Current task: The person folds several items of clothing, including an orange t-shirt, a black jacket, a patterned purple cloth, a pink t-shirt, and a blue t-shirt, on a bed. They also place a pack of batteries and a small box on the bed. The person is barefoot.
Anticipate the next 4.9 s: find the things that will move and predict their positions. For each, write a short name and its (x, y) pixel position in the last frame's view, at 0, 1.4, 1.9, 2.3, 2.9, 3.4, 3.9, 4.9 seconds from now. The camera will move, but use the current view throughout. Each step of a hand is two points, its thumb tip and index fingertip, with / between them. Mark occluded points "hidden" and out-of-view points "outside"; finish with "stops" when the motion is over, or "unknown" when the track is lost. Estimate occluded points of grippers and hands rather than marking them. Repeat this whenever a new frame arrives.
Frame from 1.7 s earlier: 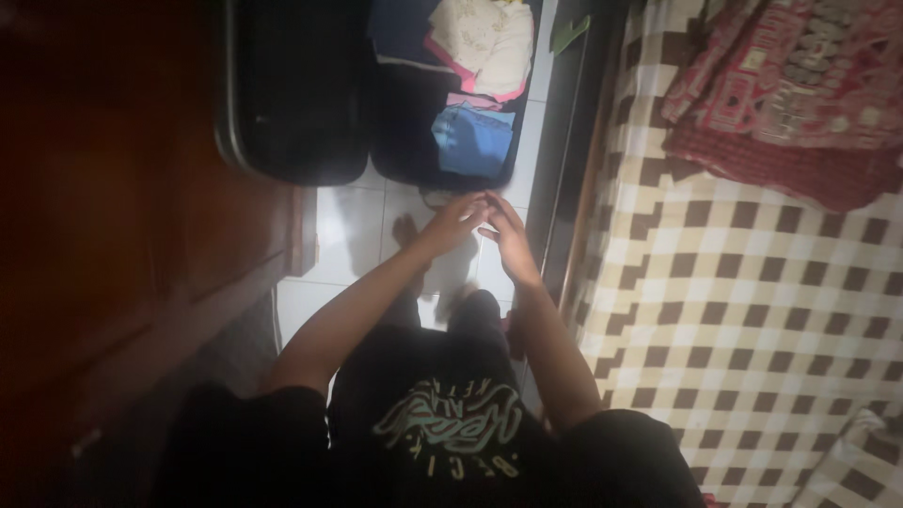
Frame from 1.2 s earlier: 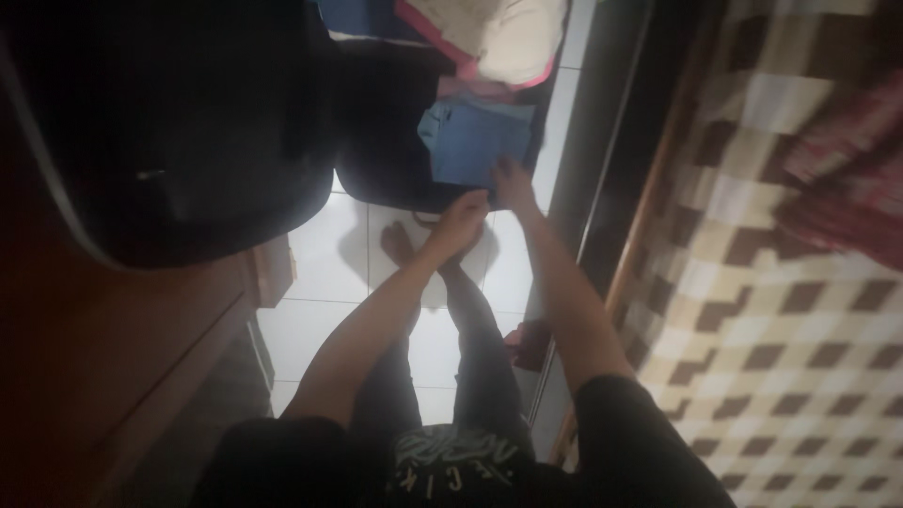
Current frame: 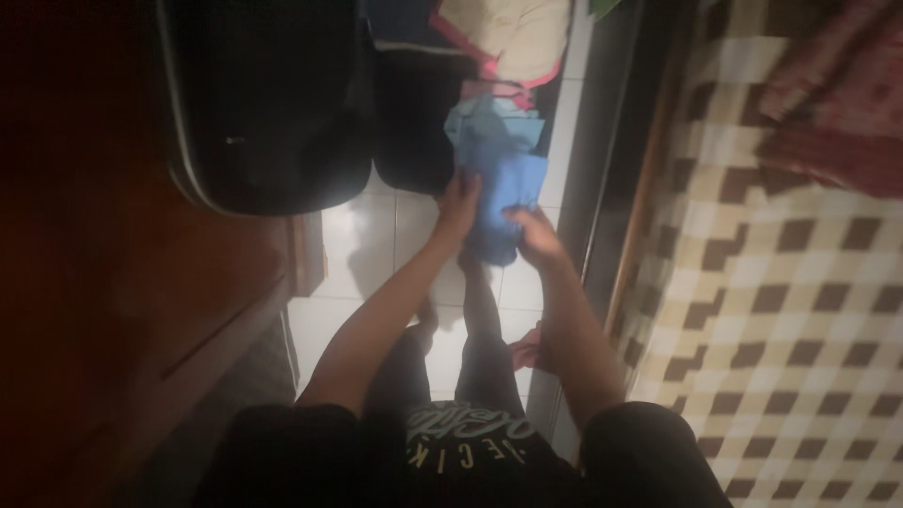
blue t-shirt with yellow emblem: (501, 202) hidden hidden hidden outside outside outside outside
left hand: (479, 179)/(467, 168) outside outside outside unknown
right hand: (511, 211)/(503, 202) outside outside outside outside unknown

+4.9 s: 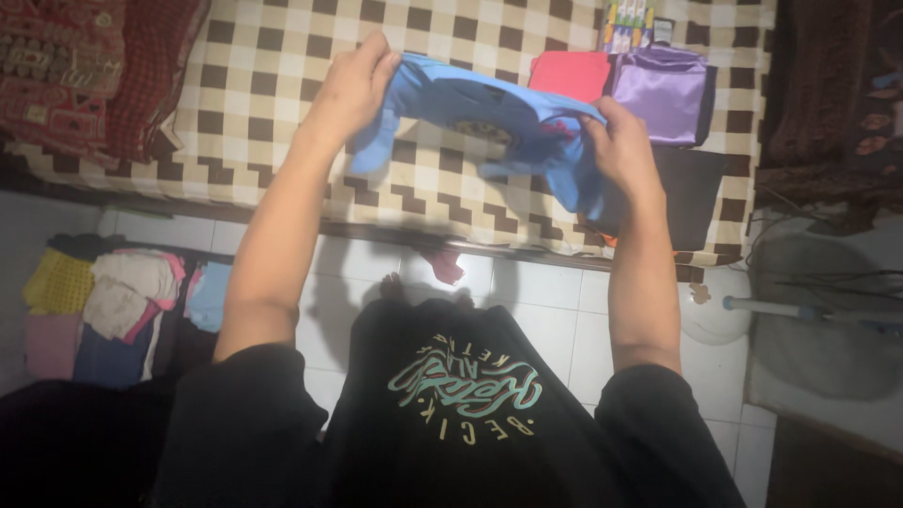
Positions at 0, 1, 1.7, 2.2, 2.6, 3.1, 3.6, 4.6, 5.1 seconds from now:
blue t-shirt with yellow emblem: (477, 116) (433, 165) (455, 145) (444, 145) (438, 152) (448, 156) (446, 157) (438, 155) (429, 154)
left hand: (398, 54)/(384, 55) (324, 96)/(335, 88) (398, 208)/(383, 194) (376, 208)/(369, 203) (384, 199)/(368, 173) (433, 183)/(448, 144) (427, 182)/(446, 151) (433, 186)/(448, 143) (427, 181)/(435, 141)
right hand: (585, 119)/(587, 115) (528, 115)/(529, 115) (503, 223)/(519, 215) (498, 226)/(499, 227) (504, 212)/(510, 207) (525, 137)/(536, 121) (523, 144)/(535, 140) (474, 194)/(493, 188) (428, 222)/(436, 211)

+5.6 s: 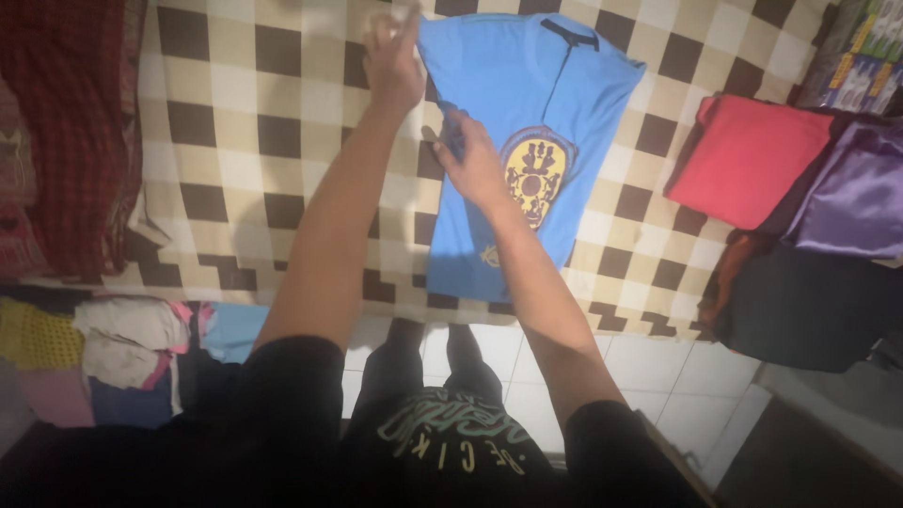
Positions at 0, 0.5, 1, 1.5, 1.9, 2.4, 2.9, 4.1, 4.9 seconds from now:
blue t-shirt with yellow emblem: (519, 152) (510, 142) (540, 174) (589, 165) (606, 182) (603, 197) (604, 186) (600, 114) (586, 135)
left hand: (408, 62)/(414, 22) (429, 50)/(420, 27) (513, 150)/(487, 105) (525, 229)/(511, 202) (529, 259)/(521, 240) (505, 259)/(494, 248) (532, 257)/(509, 240) (531, 171)/(510, 162) (552, 86)/(518, 67)
right hand: (437, 146)/(452, 113) (400, 119)/(441, 65) (544, 78)/(542, 81) (552, 218)/(543, 208) (536, 232)/(519, 241) (541, 240)/(520, 239) (594, 274)/(599, 270) (605, 186)/(604, 193) (645, 117)/(657, 113)

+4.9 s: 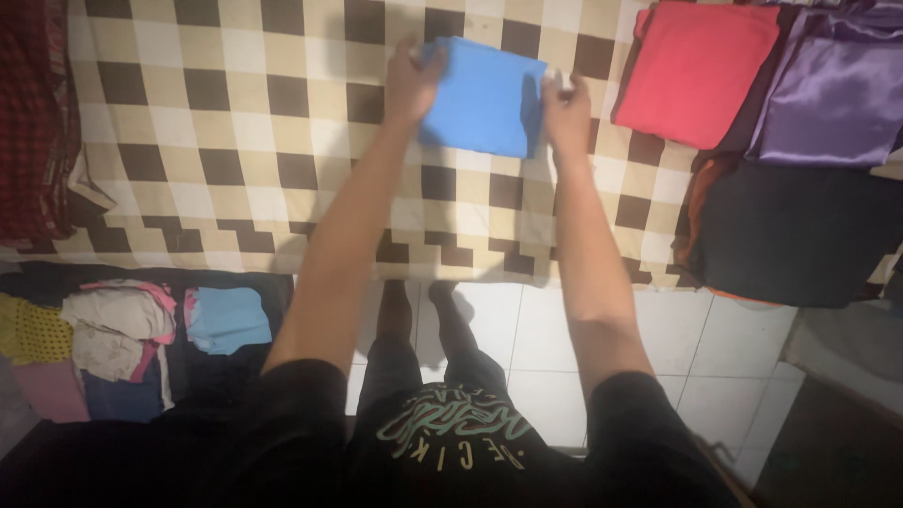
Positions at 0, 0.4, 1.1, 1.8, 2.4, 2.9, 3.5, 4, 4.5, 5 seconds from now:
blue t-shirt with yellow emblem: (483, 99) (479, 127) (483, 138) (543, 164) (689, 42) (663, 43) (784, 84) stops
left hand: (443, 54)/(415, 42) (439, 113)/(431, 115) (457, 133)/(415, 101) (435, 151)/(448, 147) (642, 27)/outside (609, 46)/(607, 21) (548, 166)/(543, 142) outside/(243, 466) outside outside
right hand: (546, 79)/(564, 77) (514, 125)/(520, 129) (513, 140)/(544, 114) (553, 190)/(536, 169) (686, 71)/(690, 57) (655, 93)/(655, 102) (556, 161)/(531, 134) outside/(232, 481) outside outside

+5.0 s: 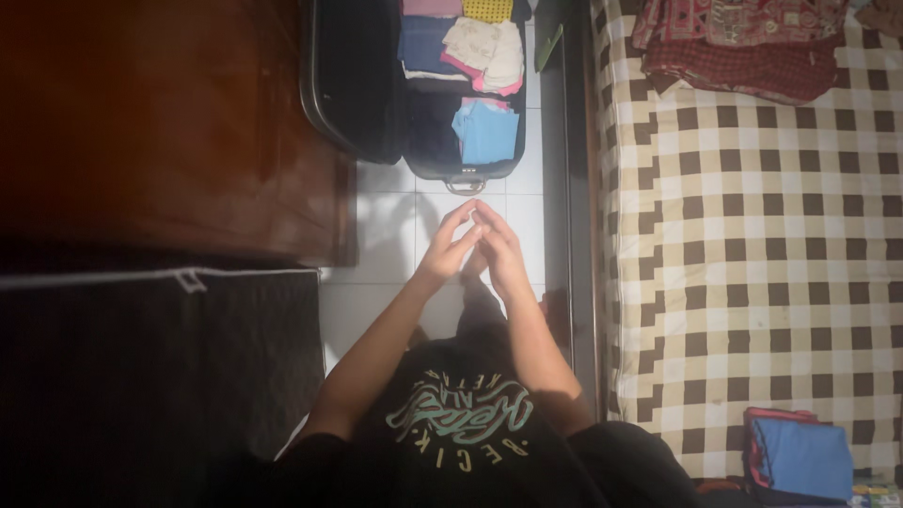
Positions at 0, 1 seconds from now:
left hand: (475, 232)/(472, 204) (425, 130)/(426, 126)
right hand: (485, 229)/(479, 207) (431, 119)/(431, 120)

